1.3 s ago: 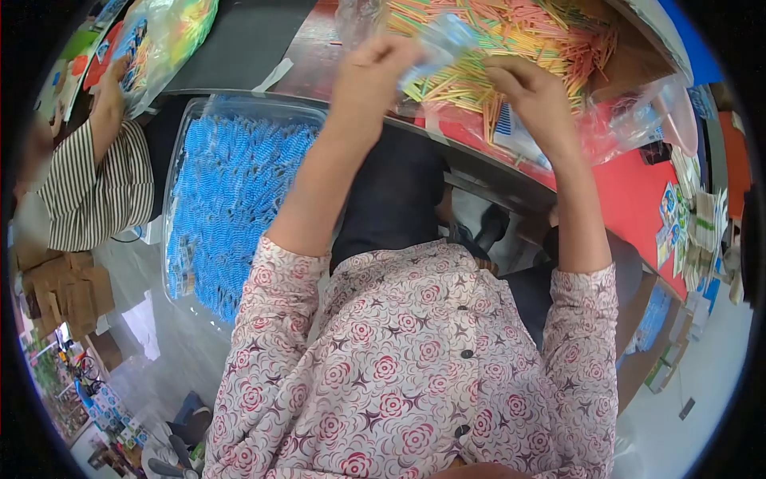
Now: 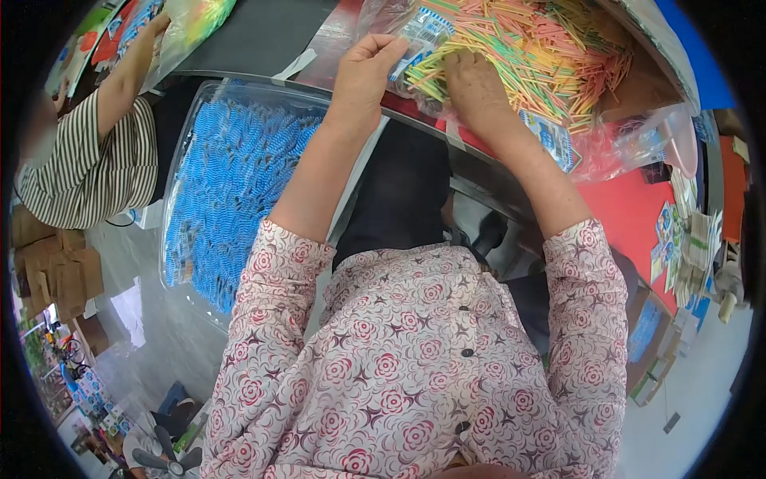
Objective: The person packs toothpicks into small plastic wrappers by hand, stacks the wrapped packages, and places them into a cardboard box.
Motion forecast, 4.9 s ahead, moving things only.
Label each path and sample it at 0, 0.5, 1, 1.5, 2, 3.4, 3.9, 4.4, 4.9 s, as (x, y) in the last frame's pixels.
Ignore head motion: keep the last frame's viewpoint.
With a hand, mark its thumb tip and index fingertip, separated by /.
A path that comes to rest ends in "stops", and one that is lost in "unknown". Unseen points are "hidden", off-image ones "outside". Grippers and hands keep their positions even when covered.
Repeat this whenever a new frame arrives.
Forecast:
small blue and white plastic wrapper: (418, 41) (415, 46) (427, 45) (429, 46) (493, 49) (534, 48) (535, 88) (534, 110) (536, 125)
small bunch of colored toothpicks: hidden hidden hidden (524, 62) (560, 61) (564, 77) (626, 101) (583, 114) (568, 116)
left hand: (402, 42)/(405, 43) (401, 48)/(403, 51) (410, 46)/(412, 48) (411, 44)/(415, 48) (479, 49)/(489, 50) (520, 37)/(521, 39) (516, 79)/(517, 71) (527, 98)/(525, 90) (546, 122)/(543, 109)
right hand: (455, 77)/(454, 62) (480, 58)/(485, 58) (505, 82)/(515, 72) (521, 63)/(529, 72) (559, 47)/(545, 47) (548, 69)/(540, 67) (642, 85)/(630, 70) (566, 107)/(558, 96) (552, 118)/(544, 102)

